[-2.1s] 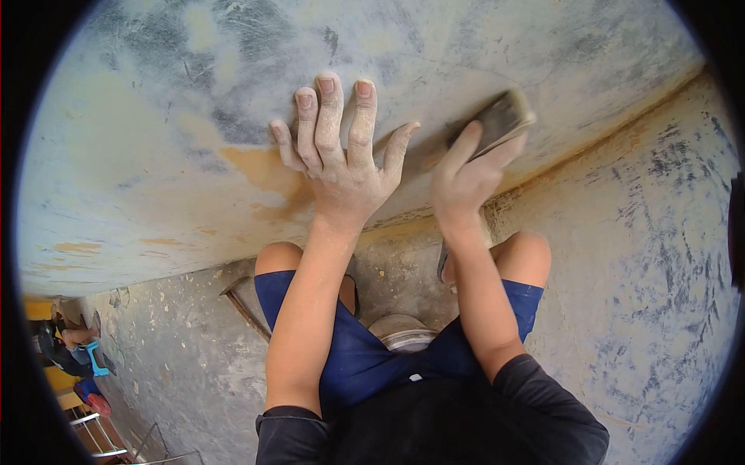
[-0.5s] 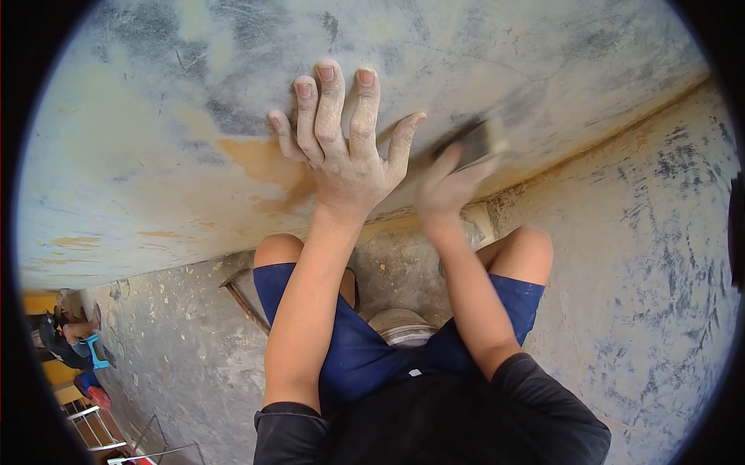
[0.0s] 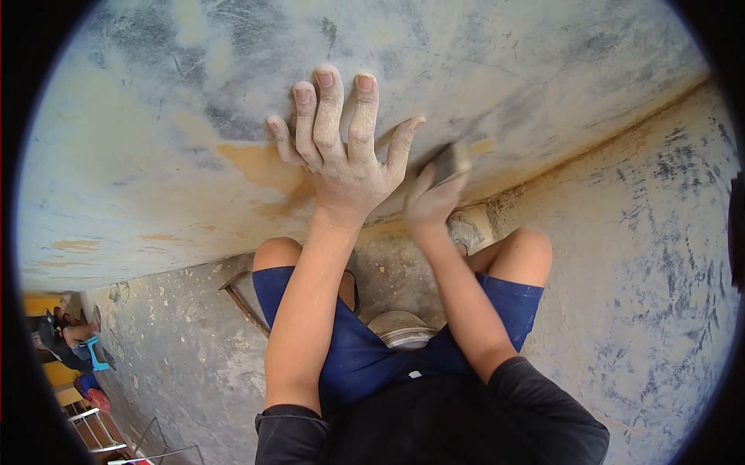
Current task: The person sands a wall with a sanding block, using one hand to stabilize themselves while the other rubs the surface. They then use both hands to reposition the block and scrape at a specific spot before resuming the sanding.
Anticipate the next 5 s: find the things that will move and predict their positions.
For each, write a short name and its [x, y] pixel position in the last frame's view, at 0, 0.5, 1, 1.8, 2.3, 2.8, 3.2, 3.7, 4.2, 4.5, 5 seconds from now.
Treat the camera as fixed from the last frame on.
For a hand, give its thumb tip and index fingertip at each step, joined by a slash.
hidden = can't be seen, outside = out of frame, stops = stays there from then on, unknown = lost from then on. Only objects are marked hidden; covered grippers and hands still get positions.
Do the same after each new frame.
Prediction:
sanding block wrapped in dark sandpaper: [446, 164] [438, 173] [425, 182] [457, 152] [439, 163] [433, 173] [459, 145] [446, 162] [432, 173] [460, 142] [482, 123]
right hand: [430, 163]/[470, 148] [421, 173]/[456, 157] [417, 182]/[444, 164] [440, 154]/[482, 137] [427, 168]/[458, 146] [417, 180]/[449, 159] [441, 147]/[493, 132] [435, 164]/[472, 146] [422, 173]/[452, 151] [437, 144]/[486, 129] [455, 133]/[509, 114]

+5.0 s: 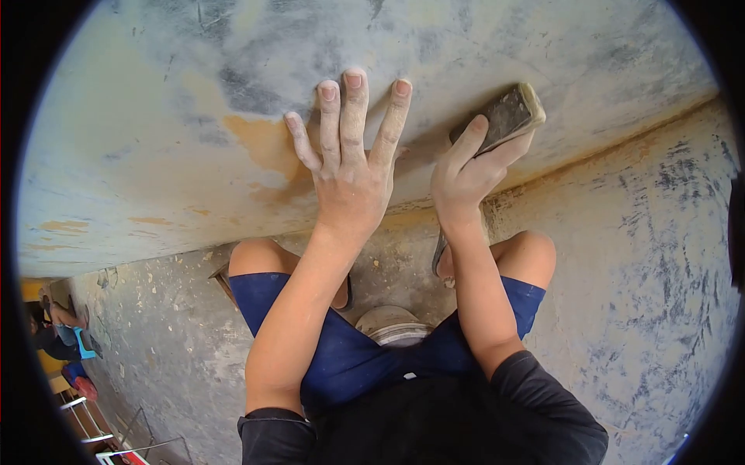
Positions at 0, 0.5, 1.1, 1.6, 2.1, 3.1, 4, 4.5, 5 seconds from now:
sanding block wrapped in dark sandpaper: [502, 119] [477, 135] [434, 175] [430, 176] [448, 163] [480, 138] [468, 145] [451, 160] [432, 178]
right hand: [474, 126]/[528, 112] [454, 143]/[499, 130] [426, 174]/[451, 156] [416, 178]/[442, 160] [431, 159]/[466, 144] [458, 140]/[504, 134] [451, 139]/[498, 130] [439, 160]/[475, 146] [423, 174]/[451, 160]

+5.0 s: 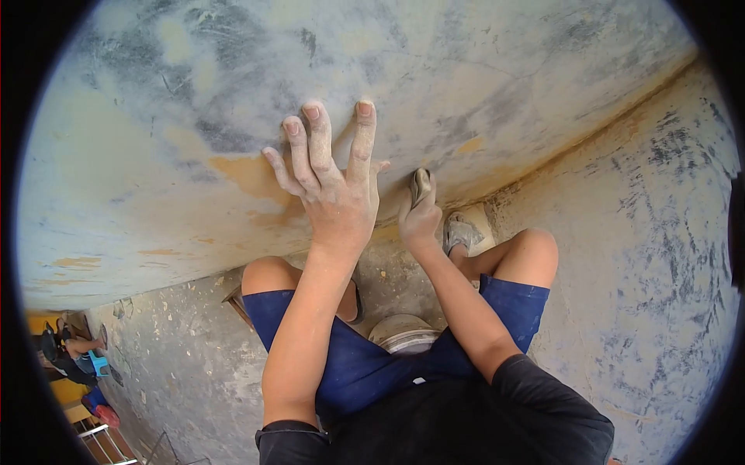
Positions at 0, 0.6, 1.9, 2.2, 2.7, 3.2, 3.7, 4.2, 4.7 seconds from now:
sanding block wrapped in dark sandpaper: [419, 187] [444, 159] [458, 149] [432, 167] [451, 155] [441, 159] [406, 182] [477, 173] [485, 173]
left hand: [383, 158]/[365, 108] [382, 159]/[365, 110] [385, 161]/[360, 108] [391, 161]/[364, 107] [385, 165]/[362, 105] [417, 157]/[404, 93] [421, 151]/[400, 83] [420, 148]/[369, 84] [442, 149]/[415, 87]
right hand: [410, 184]/[435, 167] [427, 162]/[463, 145] [436, 157]/[466, 144] [413, 171]/[448, 153] [429, 165]/[464, 150] [416, 167]/[459, 156] [397, 189]/[438, 173] [481, 169]/[468, 171] [491, 167]/[486, 173]

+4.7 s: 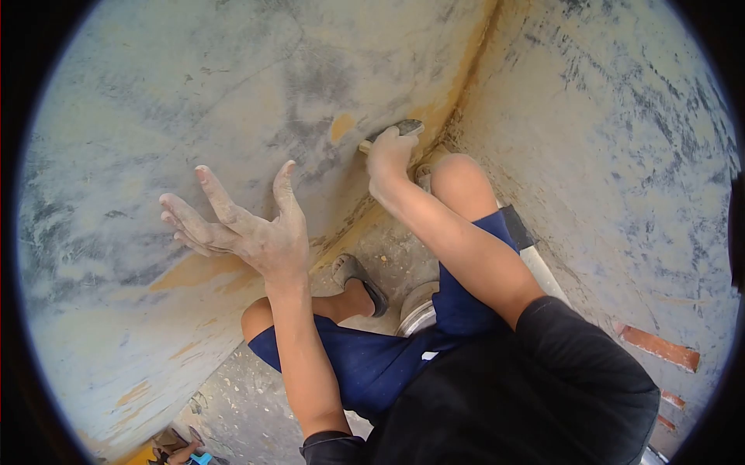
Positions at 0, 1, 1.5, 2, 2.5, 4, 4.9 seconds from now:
sanding block wrapped in dark sandpaper: [392, 133] [344, 172] [334, 195] [363, 205] [332, 206] [335, 208] [322, 191]
left hand: [291, 166]/[200, 163] [275, 172]/[190, 167] [276, 198]/[266, 205] [345, 230]/[335, 208] [329, 215]/[338, 206] [333, 203]/[332, 198] [310, 202]/[319, 192]
right hand: [391, 124]/[396, 130] [344, 167]/[357, 161] [333, 193]/[339, 183] [371, 184]/[343, 210] [345, 231]/[340, 183] [348, 208]/[342, 191] [322, 182]/[328, 173]

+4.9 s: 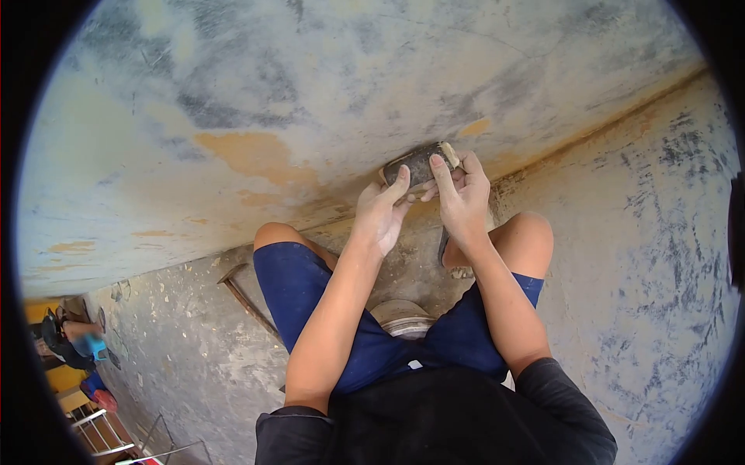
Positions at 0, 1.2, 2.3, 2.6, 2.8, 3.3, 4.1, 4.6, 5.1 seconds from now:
sanding block wrapped in dark sandpaper: [419, 166] [418, 164] [424, 155] [424, 151] [421, 164] [427, 156] [426, 165] [431, 140] [427, 157]
left hand: [401, 169]/[407, 165] [409, 170]/[422, 167] [415, 169]/[431, 166] [417, 169]/[434, 160] [413, 169]/[426, 160] [423, 176]/[434, 162] [420, 174]/[432, 164] [417, 169]/[433, 155] [415, 165]/[430, 162]
right hand: [434, 159]/[437, 156] [427, 154]/[436, 155] [427, 157]/[437, 155] [427, 155]/[436, 152] [424, 157]/[432, 157] [429, 158]/[438, 155] [427, 160]/[436, 156] [428, 143]/[440, 140] [428, 153]/[438, 150]

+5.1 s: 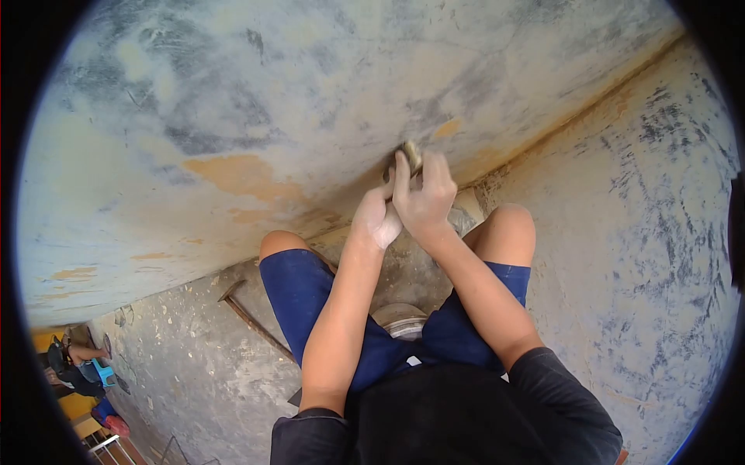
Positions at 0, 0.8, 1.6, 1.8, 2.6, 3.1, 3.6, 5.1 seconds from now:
sanding block wrapped in dark sandpaper: [404, 162] [405, 178] [347, 192] [385, 179] [360, 193] [336, 200] [329, 194] [351, 194]
left hand: [394, 171]/[409, 166] [400, 175]/[401, 180] [341, 191]/[341, 193] [377, 180]/[377, 182] [356, 191]/[338, 195] [333, 194]/[324, 202] [332, 189]/[320, 197] [358, 190]/[346, 194]
right hand: [403, 158]/[413, 154] [420, 167]/[421, 176] [361, 180]/[364, 186] [401, 167]/[401, 179] [383, 183]/[368, 188] [356, 192]/[338, 198] [348, 189]/[328, 195] [362, 192]/[344, 195]

